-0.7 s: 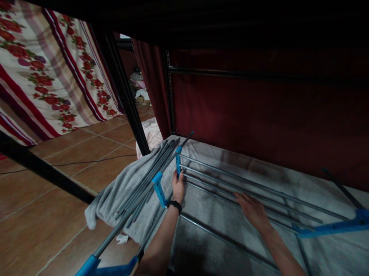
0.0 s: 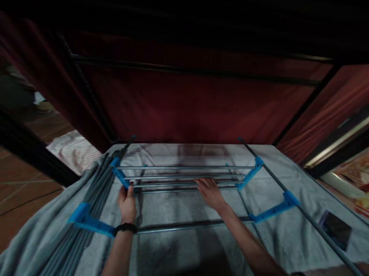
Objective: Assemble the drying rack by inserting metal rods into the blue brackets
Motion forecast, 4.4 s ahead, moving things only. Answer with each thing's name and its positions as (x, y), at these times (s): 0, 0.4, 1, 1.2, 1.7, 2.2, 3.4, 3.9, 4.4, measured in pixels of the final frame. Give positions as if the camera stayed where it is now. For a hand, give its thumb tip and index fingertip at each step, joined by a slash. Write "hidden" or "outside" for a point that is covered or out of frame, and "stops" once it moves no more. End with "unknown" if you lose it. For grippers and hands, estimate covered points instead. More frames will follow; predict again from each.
drying rack frame with blue brackets: (187, 201) (190, 198) (190, 198) (189, 198) (188, 198) (189, 198) (193, 202) (193, 199) (195, 199)
right hand: (200, 189)/(194, 182) (248, 190)/(252, 182) (245, 176)/(246, 176) (245, 175)/(245, 174) (244, 175)/(244, 175) (244, 176)/(244, 175) (239, 188)/(240, 186) (238, 190)/(240, 189) (239, 190)/(241, 191)

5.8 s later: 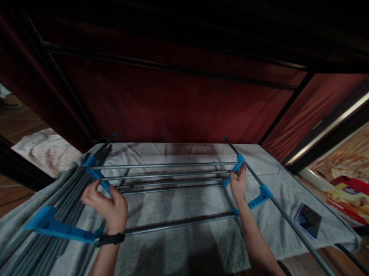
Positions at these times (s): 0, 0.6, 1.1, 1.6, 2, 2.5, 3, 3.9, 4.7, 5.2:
left hand: (117, 184)/(105, 177) (183, 167)/(187, 163) (181, 167)/(187, 163) (182, 166)/(188, 162) (183, 165)/(188, 162) (183, 166)/(188, 163) (183, 166)/(187, 162) (184, 165)/(188, 163) (178, 169)/(174, 168) (178, 168)/(174, 168)

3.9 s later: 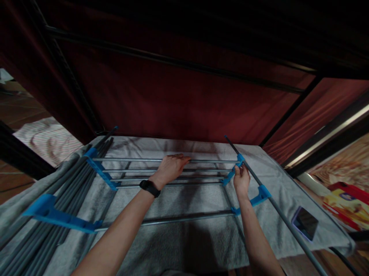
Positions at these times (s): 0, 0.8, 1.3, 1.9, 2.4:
left hand: (186, 162)/(189, 161) (179, 166)/(175, 165) (179, 165)/(175, 165) (179, 167)/(175, 164) (172, 166)/(166, 164)

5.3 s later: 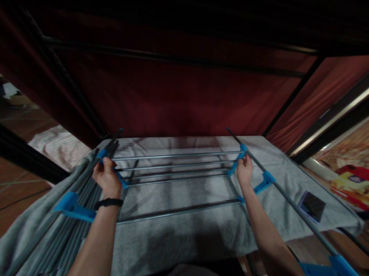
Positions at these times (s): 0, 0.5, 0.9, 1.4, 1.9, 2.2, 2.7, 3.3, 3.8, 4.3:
left hand: (107, 158)/(113, 165) (109, 174)/(113, 169) (130, 185)/(128, 183) (128, 186)/(128, 185) (125, 184)/(120, 176) (120, 173)/(112, 166) (157, 173)/(158, 167) (161, 169)/(160, 168) (162, 171)/(164, 165) (168, 160)/(169, 154)
right hand: (240, 159)/(241, 152) (233, 171)/(234, 164) (228, 177)/(228, 174) (229, 178)/(230, 179) unknown

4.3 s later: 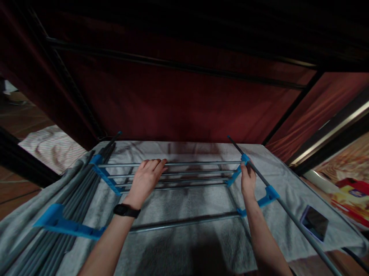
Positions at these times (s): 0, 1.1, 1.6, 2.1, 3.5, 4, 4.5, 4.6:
drying rack frame with blue brackets: (178, 198) (178, 199) (178, 200) (177, 200) (184, 190) (188, 186) (187, 179) (186, 180)
left hand: (166, 168)/(168, 161) (168, 168)/(167, 166) (168, 169)/(167, 165) (164, 170)/(167, 161) (124, 176)/(122, 176) (127, 173)/(126, 172) (128, 167)/(128, 166) (128, 168)/(128, 166)
right hand: (244, 164)/(243, 158) (246, 164)/(248, 160) (245, 164)/(247, 159) (246, 164)/(247, 159) (237, 172)/(237, 173) (238, 166)/(239, 167) (231, 161)/(232, 161) (231, 161)/(231, 162)

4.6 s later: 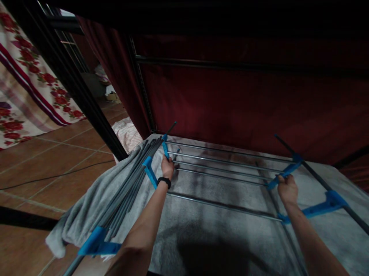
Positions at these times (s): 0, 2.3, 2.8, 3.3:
drying rack frame with blue brackets: (220, 184) (211, 183) (212, 183) (218, 185)
left hand: (170, 159)/(170, 157) (161, 187)/(159, 187) stops
right hand: (279, 177)/(280, 179) (280, 218)/(277, 215) (279, 217)/(277, 215) (274, 231)/(286, 226)

